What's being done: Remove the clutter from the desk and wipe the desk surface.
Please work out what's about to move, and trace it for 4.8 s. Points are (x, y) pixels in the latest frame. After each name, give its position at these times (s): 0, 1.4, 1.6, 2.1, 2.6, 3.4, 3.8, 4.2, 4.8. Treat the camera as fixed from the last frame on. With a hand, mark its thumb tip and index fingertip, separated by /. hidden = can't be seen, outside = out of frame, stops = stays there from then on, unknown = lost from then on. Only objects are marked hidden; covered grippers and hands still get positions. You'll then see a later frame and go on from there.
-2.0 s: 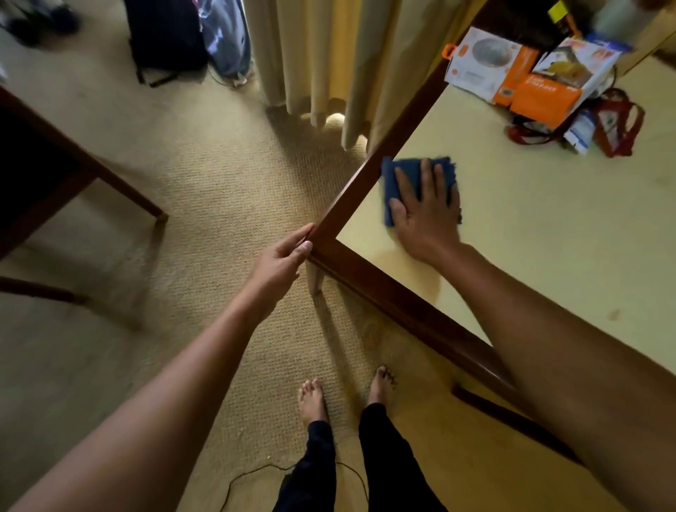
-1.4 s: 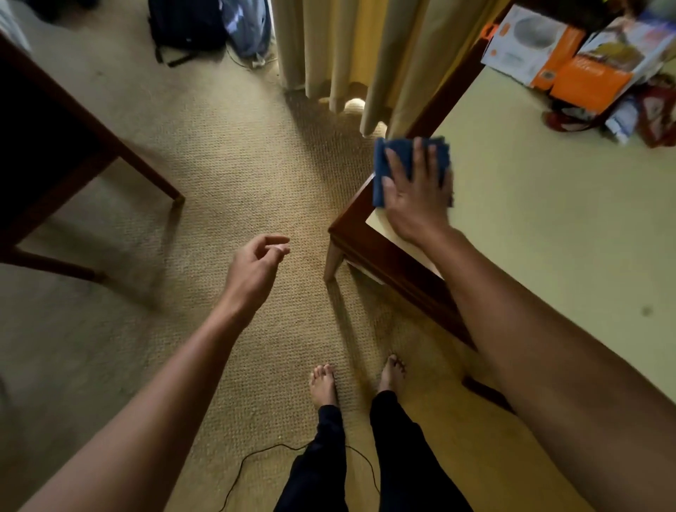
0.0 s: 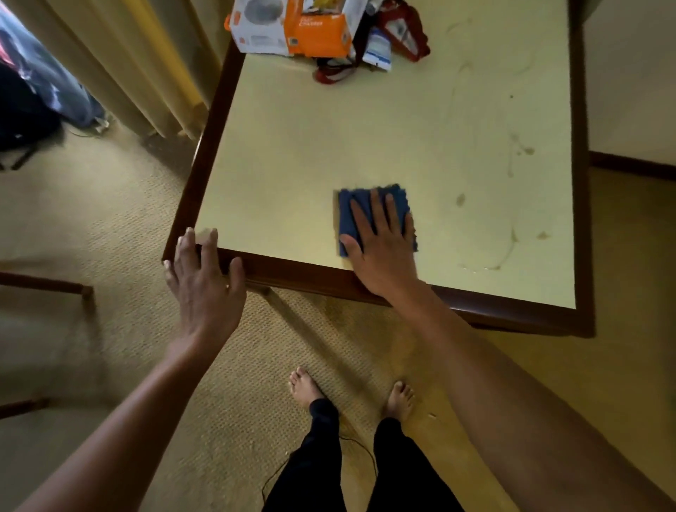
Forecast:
blue cleaning cloth: (375, 220) (500, 244) (449, 179) (448, 169) (441, 139) (422, 197) (418, 233) (426, 215) (525, 305)
left hand: (235, 259)/(210, 230) (345, 227)/(326, 202) (342, 227)/(324, 203) (341, 228)/(324, 204) (338, 228)/(327, 212) (339, 230)/(327, 207) (342, 230)/(327, 210) (341, 232)/(325, 210) (348, 235)/(336, 210)
right hand: (347, 233)/(358, 201) (479, 265)/(473, 233) (423, 192)/(422, 167) (419, 184)/(421, 159) (418, 146)/(414, 130) (405, 226)/(391, 196) (398, 267)/(386, 233) (405, 235)/(401, 202) (495, 316)/(499, 283)

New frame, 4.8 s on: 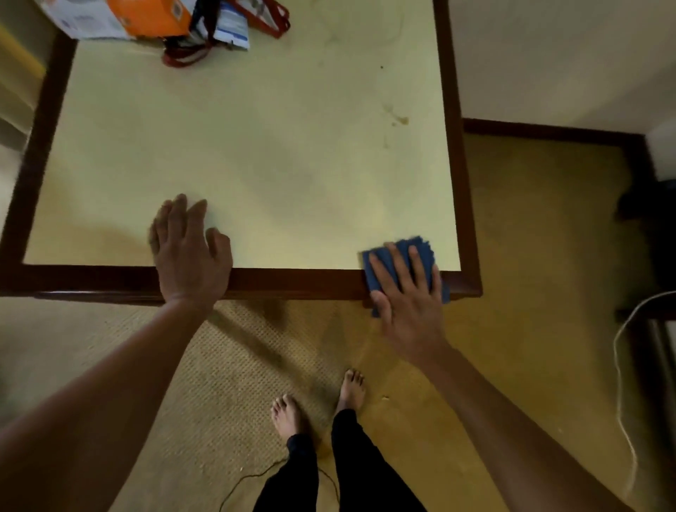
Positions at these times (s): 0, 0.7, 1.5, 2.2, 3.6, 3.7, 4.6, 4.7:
blue cleaning cloth: (405, 274) (439, 256) (358, 146) (360, 160) (356, 157) (398, 179) (418, 111) (368, 126)
right hand: (378, 290)/(380, 256) (412, 261)/(417, 227) (336, 148)/(334, 121) (341, 183)/(329, 156) (335, 177)/(331, 146) (375, 199)/(369, 167) (388, 116)/(396, 87) (340, 141)/(340, 111)

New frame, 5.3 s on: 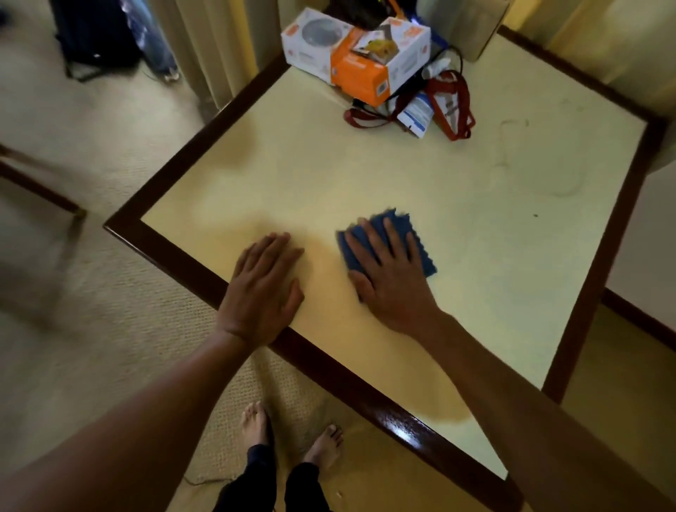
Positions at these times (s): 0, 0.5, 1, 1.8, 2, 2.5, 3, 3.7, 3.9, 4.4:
blue cleaning cloth: (387, 249) (370, 227) (307, 267) (370, 221) (280, 242) (323, 327) (452, 419) (586, 277) (566, 311) (478, 262)
left hand: (297, 281)/(295, 248) (296, 281)/(296, 249) (196, 217)/(188, 186) (188, 214)/(186, 183) (186, 214)/(185, 183) (193, 213)/(187, 183) (334, 339)/(333, 299) (384, 346)/(381, 304) stops
right hand: (356, 270)/(356, 234) (341, 244)/(344, 208) (277, 291)/(278, 253) (339, 221)/(358, 194) (248, 258)/(260, 223) (286, 335)/(305, 296) (414, 408)/(444, 376) (565, 277)/(576, 264) (535, 303)/(555, 274) (447, 266)/(456, 234)

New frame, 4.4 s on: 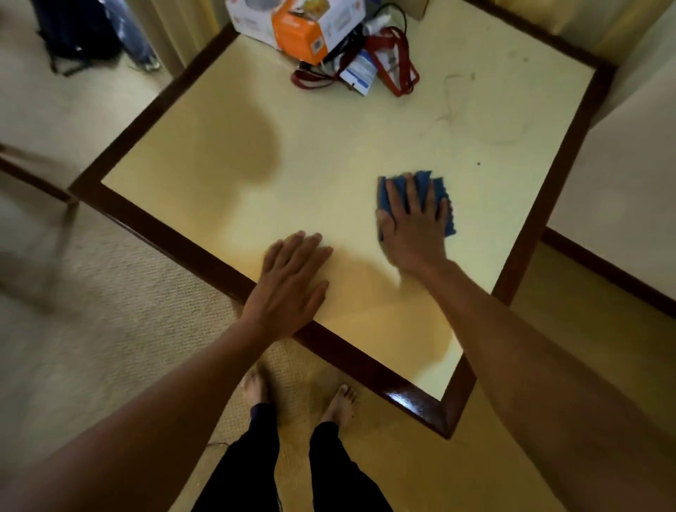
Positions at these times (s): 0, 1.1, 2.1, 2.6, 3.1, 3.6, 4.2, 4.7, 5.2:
blue cleaning cloth: (415, 205) (204, 156) (177, 227) (384, 355) (480, 397) (577, 319) (472, 217) (391, 150) (458, 193)
left hand: (323, 279)/(323, 245) (119, 181)/(112, 156) (74, 250)/(81, 228) (252, 300)/(268, 284) (431, 389)/(450, 377) (581, 321)/(550, 306) (452, 220)/(420, 192) (396, 148)/(363, 132) (478, 189)/(446, 167)
right hand: (385, 210)/(395, 181) (176, 178)/(176, 144) (171, 262)/(134, 225) (359, 388)/(356, 337) (499, 439)/(485, 388) (603, 309)/(595, 299) (518, 201)/(517, 171) (549, 115)/(563, 89) (546, 116)/(561, 89)

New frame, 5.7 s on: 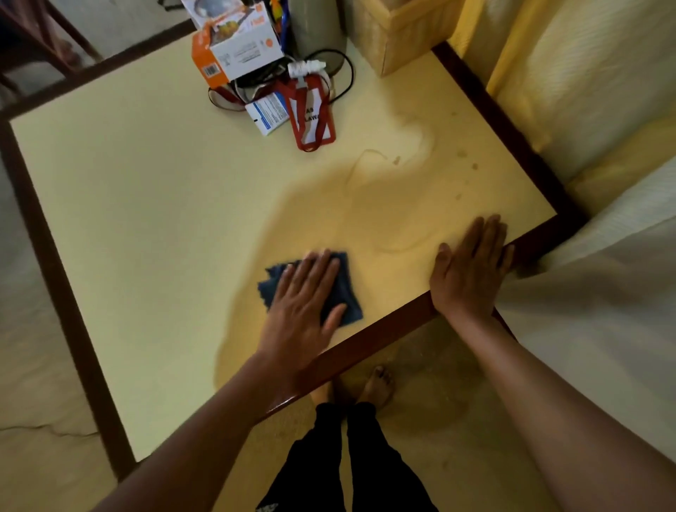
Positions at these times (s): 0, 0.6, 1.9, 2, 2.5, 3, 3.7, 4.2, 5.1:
blue cleaning cloth: (311, 290) (303, 266) (414, 126) (433, 170) (459, 166) (460, 117) (415, 215) (443, 256) (468, 166)
left hand: (342, 304)/(330, 260) (333, 280)/(322, 237) (440, 131)/(418, 101) (460, 176)/(447, 139) (485, 170)/(478, 136) (488, 123)/(477, 90) (442, 221)/(431, 182) (312, 223)/(293, 191) (324, 210)/(311, 176)
right hand: (450, 242)/(488, 220) (434, 242)/(470, 219) (508, 198)/(520, 172) (508, 198)/(520, 172) (513, 200)/(520, 173) (512, 203)/(522, 173) (506, 203)/(516, 174) (418, 281)/(421, 240) (438, 180)/(450, 147)

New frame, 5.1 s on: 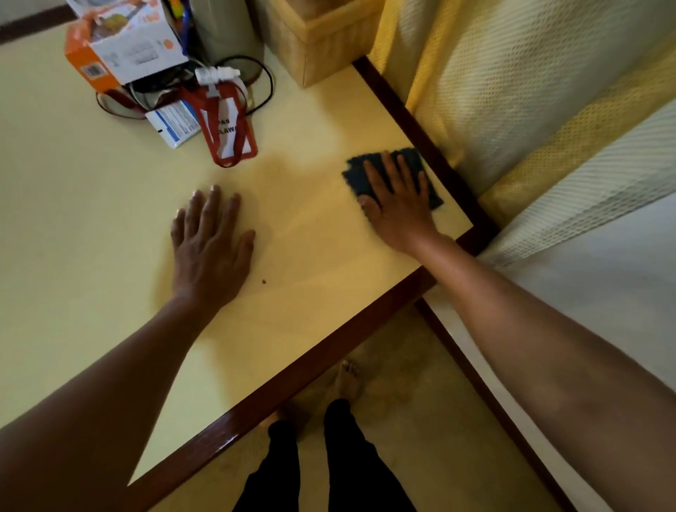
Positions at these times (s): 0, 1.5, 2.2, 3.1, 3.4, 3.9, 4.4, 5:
blue cleaning cloth: (392, 183) (392, 153) (345, 178) (232, 166) (292, 149) (282, 288) (298, 323) (443, 252)
red lanyard badge bunched with a white and blue tube: (212, 122) (212, 122) (212, 122) (193, 86) (193, 102) (202, 143) stops
left hand: (247, 232)/(230, 195) (246, 232)/(229, 194) (248, 230)/(233, 192) (195, 97)/(158, 71) (203, 127)/(165, 96) (166, 239)/(133, 206) (138, 299)/(111, 259) (140, 299)/(113, 257)
right hand: (365, 196)/(374, 162) (366, 165)/(384, 137) (336, 211)/(323, 178) (212, 210)/(208, 179) (277, 180)/(271, 146) (272, 331)/(256, 289) (283, 365)/(276, 319) (411, 259)/(448, 243)

